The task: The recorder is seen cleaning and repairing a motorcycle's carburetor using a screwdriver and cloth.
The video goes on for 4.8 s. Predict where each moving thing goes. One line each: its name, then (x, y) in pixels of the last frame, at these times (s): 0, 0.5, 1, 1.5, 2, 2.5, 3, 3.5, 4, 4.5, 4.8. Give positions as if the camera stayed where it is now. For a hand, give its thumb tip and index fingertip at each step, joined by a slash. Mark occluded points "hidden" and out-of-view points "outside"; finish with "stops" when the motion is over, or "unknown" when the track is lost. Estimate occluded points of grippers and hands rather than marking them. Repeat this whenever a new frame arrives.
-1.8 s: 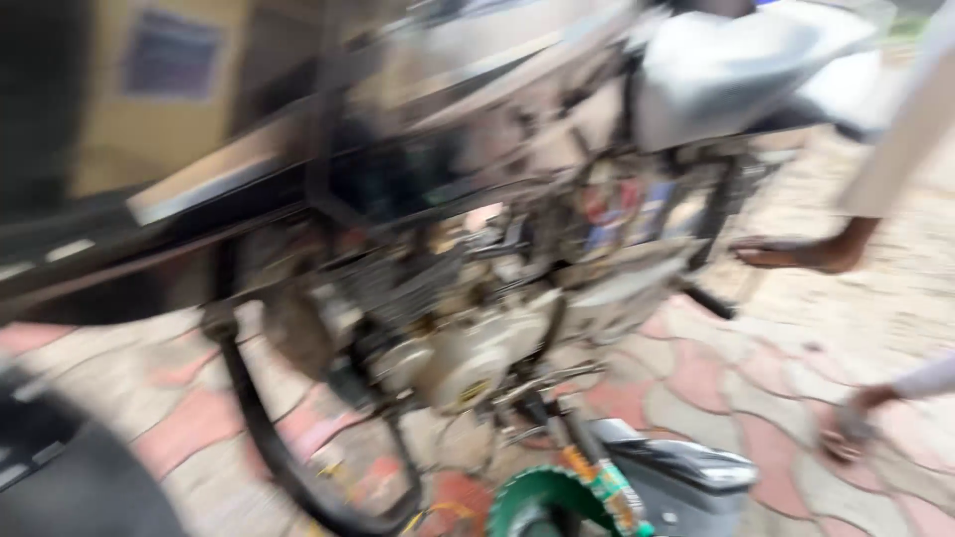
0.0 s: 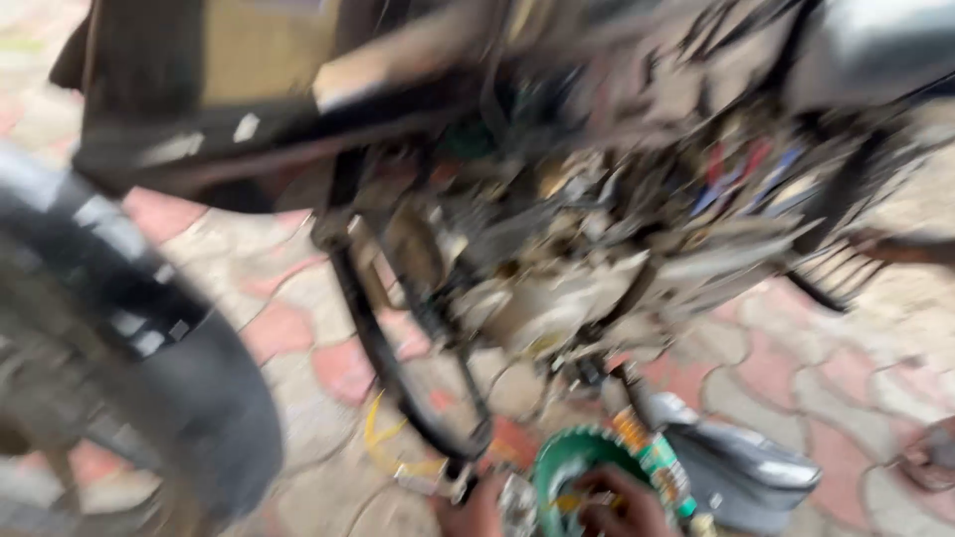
metal carburetor: (504, 500) (517, 488) (524, 481) (530, 482) (534, 483) (540, 485) (538, 488) (537, 486) (534, 489) (529, 486) (530, 480)
yellow-handled screwdriver: (585, 501) (613, 509) (598, 517) (623, 524) (623, 526) (612, 519) (612, 519) (618, 504) (608, 514) (602, 506) (607, 505)
left hand: (514, 511)/(481, 492) (496, 468)/(495, 470) (500, 465)/(501, 462) (506, 464)/(504, 447) (509, 460)/(507, 445) stops
right hand: (581, 493)/(578, 492) (611, 524)/(621, 495) (592, 532)/(608, 509) (603, 525)/(623, 516) (606, 521)/(626, 513) (596, 521)/(618, 512) outside/(607, 514) (606, 519)/(615, 485) (606, 533)/(611, 511) (606, 522)/(616, 505) (605, 524)/(621, 503)

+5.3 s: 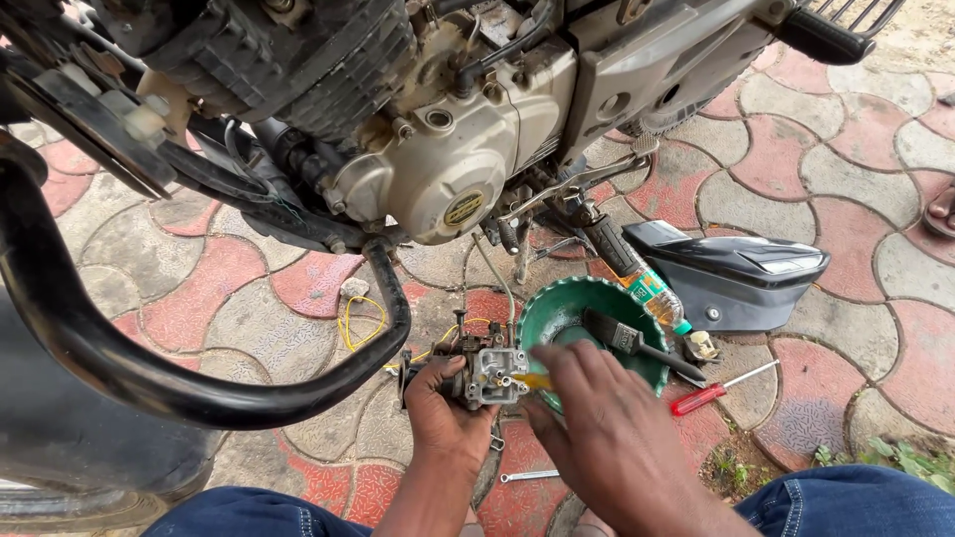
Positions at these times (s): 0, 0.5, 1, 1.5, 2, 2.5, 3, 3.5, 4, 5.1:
metal carburetor: (480, 373) (477, 370) (473, 360) (506, 301) (502, 305) (503, 306) (505, 312) (504, 326) (580, 377) (440, 389)
yellow-handled screwdriver: (537, 382) (540, 379) (539, 376) (594, 290) (587, 288) (574, 306) (573, 304) (648, 247) (577, 312) (688, 258)
left hand: (455, 361)/(454, 350) (454, 361)/(451, 350) (450, 355)/(446, 339) (489, 292)/(485, 276) (480, 291)/(472, 284) (480, 293)/(479, 284) (480, 298)/(477, 291) (497, 320)/(473, 302) (631, 411)/(613, 369) (413, 376)/(409, 368)
right hand: (530, 409)/(540, 367) (541, 395)/(549, 372) (538, 396)/(554, 366) (594, 306)/(603, 284) (588, 308)/(595, 264) (601, 336)/(607, 316) (580, 325)/(590, 299) (676, 270)/(665, 247) (601, 323)/(572, 296) (731, 300)/(707, 250)

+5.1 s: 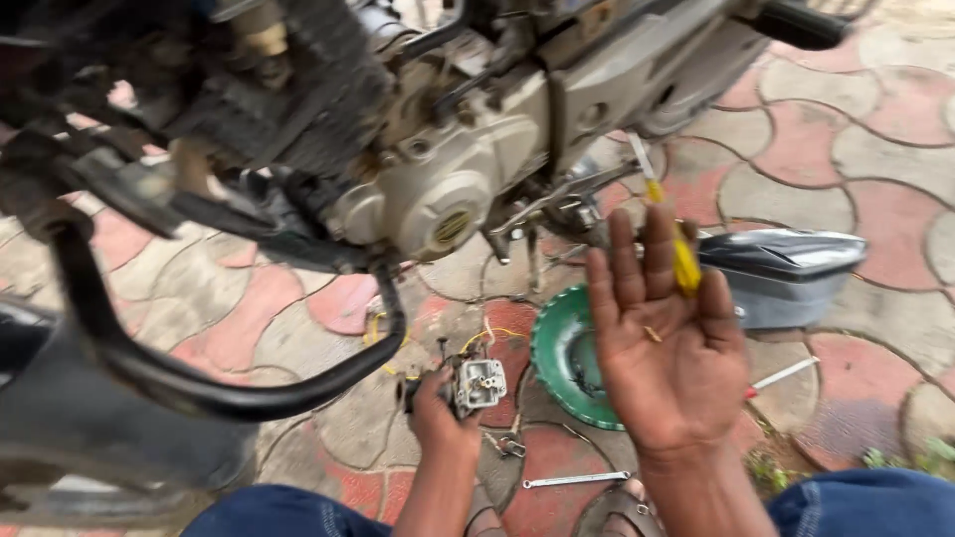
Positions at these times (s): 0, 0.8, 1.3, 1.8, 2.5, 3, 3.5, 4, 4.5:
metal carburetor: (470, 385) (494, 357) (486, 365) (482, 353) (446, 324) stops
yellow-handled screwdriver: (668, 231) (638, 233) (629, 241) (628, 236) (596, 243) (599, 327) hidden hidden hidden
small brass carburetor jet: (652, 334) (636, 327) (627, 334) (628, 333) (604, 350) (564, 322) (550, 319) (558, 315) (591, 352)
left hand: (442, 372)/(439, 365) (470, 348)/(476, 353) (463, 359)/(476, 366) (470, 354)/(471, 367) (597, 359)/(597, 330) (557, 339)/(546, 317) (539, 334)/(536, 320) (536, 322)/(539, 318) (550, 360)/(558, 344)
right hand: (716, 269)/(685, 220) (685, 278)/(663, 236) (678, 280)/(652, 241) (677, 277)/(652, 233) (655, 279)/(613, 235) (608, 315)/(583, 320) (539, 434)/(548, 415) (585, 329)/(577, 301) (613, 366)/(609, 351)

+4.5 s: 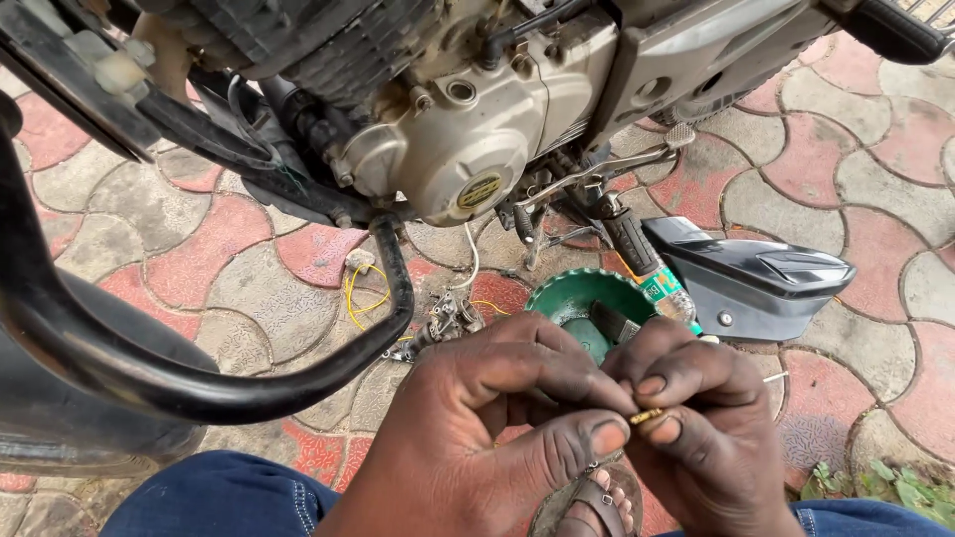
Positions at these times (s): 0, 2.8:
small brass carburetor jet: (646, 416) (845, 320)
left hand: (607, 431)/(617, 407) (613, 399)/(624, 352)
right hand: (660, 429)/(656, 408) (795, 418)/(851, 392)

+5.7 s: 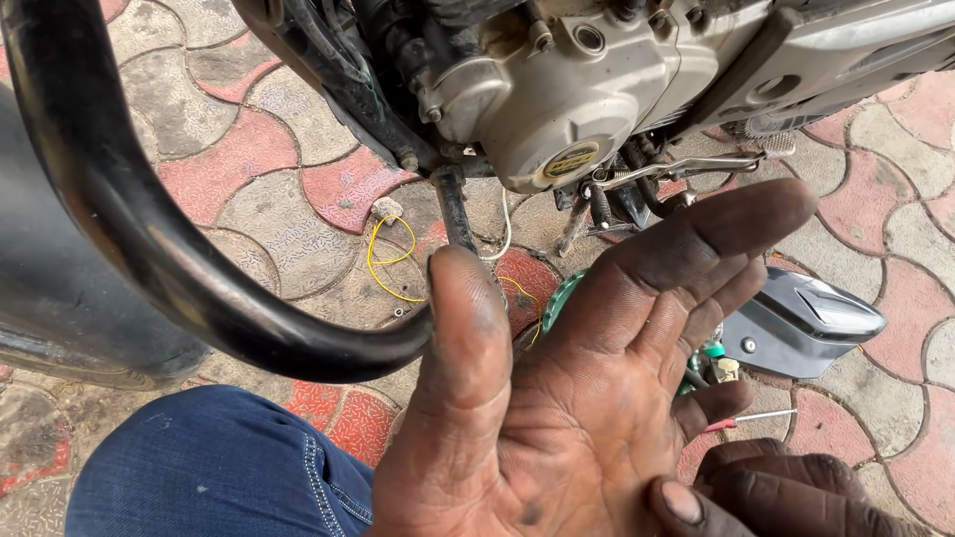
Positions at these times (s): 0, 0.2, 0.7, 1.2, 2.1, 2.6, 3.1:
small brass carburetor jet: hidden hidden hidden (723, 508) hidden hidden outside
left hand: (431, 274)/(726, 244) (441, 278)/(732, 252) (421, 256)/(709, 199) (492, 230)/(700, 178) (593, 268)/(597, 257) (602, 271)/(612, 259) (530, 209)/(695, 223)

